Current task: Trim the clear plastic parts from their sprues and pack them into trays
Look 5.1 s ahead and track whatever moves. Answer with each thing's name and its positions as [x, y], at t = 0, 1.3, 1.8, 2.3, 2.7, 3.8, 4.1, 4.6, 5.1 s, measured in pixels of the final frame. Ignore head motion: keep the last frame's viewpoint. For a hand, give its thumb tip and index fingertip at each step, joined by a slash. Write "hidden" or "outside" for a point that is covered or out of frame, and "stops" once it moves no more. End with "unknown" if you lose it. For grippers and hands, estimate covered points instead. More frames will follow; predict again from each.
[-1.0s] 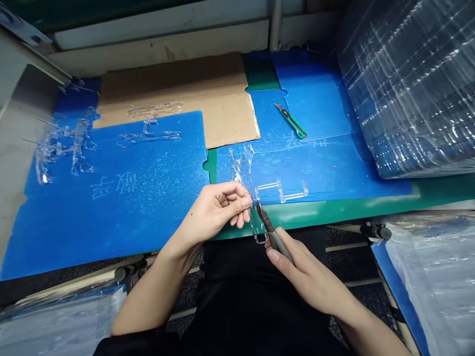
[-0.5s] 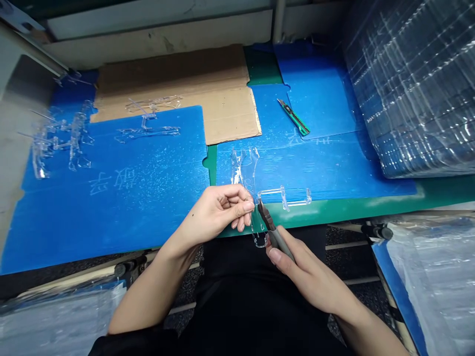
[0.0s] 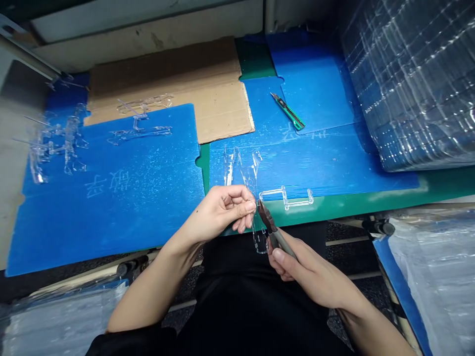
gray-handled cutting pliers: [274, 232] [327, 231] [328, 156] [328, 97] stops
green utility knife: [288, 112] [288, 112] [288, 112] [288, 112] [283, 103] [267, 234] [263, 243] [275, 220] [277, 235]
clear plastic part: [258, 202] [270, 184] [270, 184] [270, 184] [272, 156] [222, 231] [224, 234] [230, 242] [247, 248]
clear zigzag plastic sprue: [286, 199] [302, 149] hidden hidden hidden hidden hidden hidden hidden
left hand: [261, 203]/[250, 213] [288, 153]/[286, 141] unknown
right hand: [272, 251]/[272, 260] [322, 243]/[310, 247] unknown

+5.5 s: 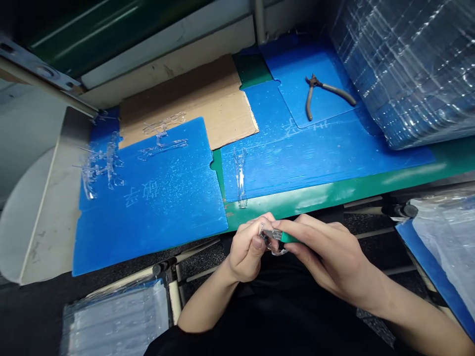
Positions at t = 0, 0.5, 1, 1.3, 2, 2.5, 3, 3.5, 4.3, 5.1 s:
green utility knife: [288, 237] [290, 243] [291, 240] [290, 238] [328, 224] [333, 247] [362, 211] [325, 213] [301, 237] [317, 200]
clear plastic part: [269, 239] [271, 242] [272, 239] [271, 235] [271, 217] [252, 207] [272, 178] [273, 208] [247, 219] [262, 245]
left hand: [263, 242]/[275, 252] [262, 243]/[275, 254] [266, 238]/[277, 252] [264, 233]/[277, 247] [260, 195]/[262, 172] [235, 186]/[239, 172] [231, 196]/[233, 172] [278, 217]/[286, 213] [258, 225]/[255, 224] [288, 263]/[273, 253]
right hand: [290, 244]/[272, 226] [291, 248]/[271, 227] [290, 244]/[273, 229] [289, 243]/[274, 227] [301, 225]/[296, 222] [297, 246]/[288, 249] [323, 205]/[323, 206] [300, 216]/[299, 218] [301, 247]/[292, 246] [326, 212]/[319, 210]

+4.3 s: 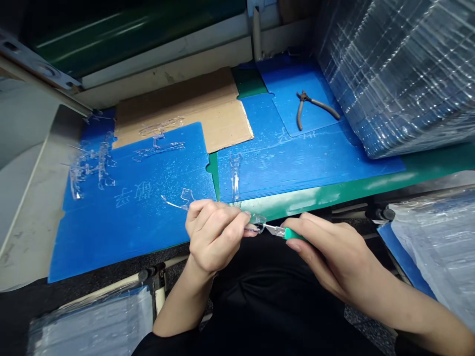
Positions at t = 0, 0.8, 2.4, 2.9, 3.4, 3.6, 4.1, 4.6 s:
green utility knife: [290, 234] [308, 200] outside outside [445, 234] [332, 198] [273, 226] [274, 240]
clear plastic part: [241, 216] [256, 240] hidden hidden hidden hidden hidden hidden
clear plastic part: [235, 180] [235, 180] [235, 180] [235, 180] [235, 180] [220, 160] [216, 235] [223, 236]
left hand: [252, 220]/[248, 219] [278, 253]/[265, 246] unknown
right hand: [290, 240]/[282, 239] [312, 209]/[306, 208] outside outside unknown

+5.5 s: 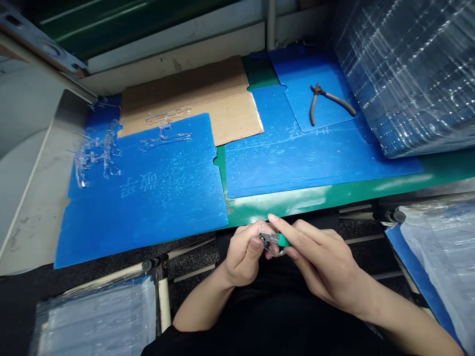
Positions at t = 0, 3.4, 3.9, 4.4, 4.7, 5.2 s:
gray-handled cutting pliers: [326, 101] [326, 101] [330, 97] [295, 152] [260, 206] [260, 211]
green utility knife: [283, 240] [272, 106] [283, 109] stops
clear plastic part: hidden outside [157, 32] [167, 127] [209, 172] [230, 184]
clear plastic part: hidden outside [220, 9] [227, 99] [258, 138] [287, 161]
clear zigzag plastic sprue: hidden outside [194, 29] [208, 128] [234, 159] [259, 177]
left hand: [258, 242]/[275, 252] outside/[119, 25] unknown
right hand: [290, 247]/[271, 219] [269, 111]/[277, 100] [319, 115]/[331, 103] unknown

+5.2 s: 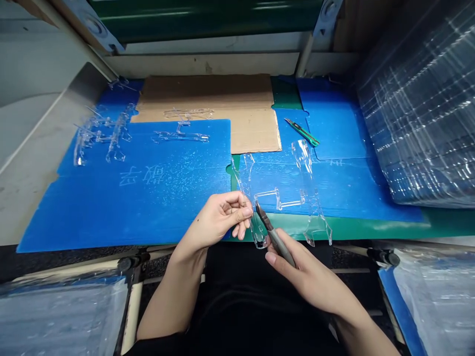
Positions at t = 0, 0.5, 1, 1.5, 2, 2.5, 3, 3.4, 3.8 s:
gray-handled cutting pliers: [272, 234] [274, 237] [281, 222] [312, 260] [313, 241] [290, 250] stops
clear plastic part: [250, 201] [255, 204] [264, 193] [262, 187] stops
clear plastic part: [310, 190] [315, 197] [313, 197] [316, 196] [294, 182] [276, 205] [273, 206] [277, 209] [278, 212]
clear zigzag plastic sprue: [278, 199] [282, 203] [286, 192] [287, 187] [317, 186] [301, 211] [300, 211] [305, 215] [307, 215]
left hand: [255, 209]/[248, 216] [260, 212]/[250, 220] [276, 199]/[257, 206] [301, 182]/[311, 180] [305, 191]/[279, 197] [279, 214]/[266, 224] [282, 215]/[265, 224] [285, 218]/[267, 228] [291, 220]/[270, 230]
right hand: [266, 251]/[269, 255] [268, 259]/[266, 262] [273, 238]/[281, 249] [309, 285]/[308, 290] [298, 256]/[296, 261] [281, 268]/[282, 269] [280, 270]/[283, 271] [282, 269]/[282, 269] [285, 266]/[284, 273]

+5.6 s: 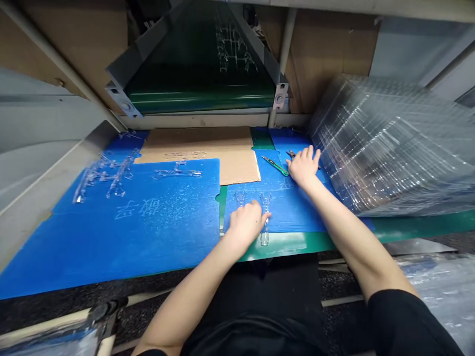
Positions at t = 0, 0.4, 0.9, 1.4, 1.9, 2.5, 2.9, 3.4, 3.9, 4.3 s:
green utility knife: [276, 166] [276, 158] [279, 237] [286, 255] [274, 262] [276, 263] [290, 246] [300, 239] [283, 250] [283, 263]
clear plastic part: [265, 220] [258, 206] [239, 241] [240, 244] [242, 249] [243, 251] [251, 259] [269, 249] [262, 260] [262, 262]
left hand: [268, 214]/[259, 211] [266, 210]/[261, 209] [234, 249]/[247, 242] [249, 250]/[256, 246] [256, 255]/[257, 246] [259, 257]/[257, 250] [260, 260]/[268, 253] [274, 250]/[282, 247] [257, 246]/[267, 266] [257, 249]/[267, 273]
right hand: [286, 159]/[296, 154] [267, 164]/[271, 161] [275, 237]/[269, 241] [285, 259]/[279, 255] [277, 266]/[268, 262] [279, 266]/[272, 266] [288, 248]/[281, 244] [282, 234]/[280, 234] [284, 255]/[276, 250] [283, 264]/[276, 230]

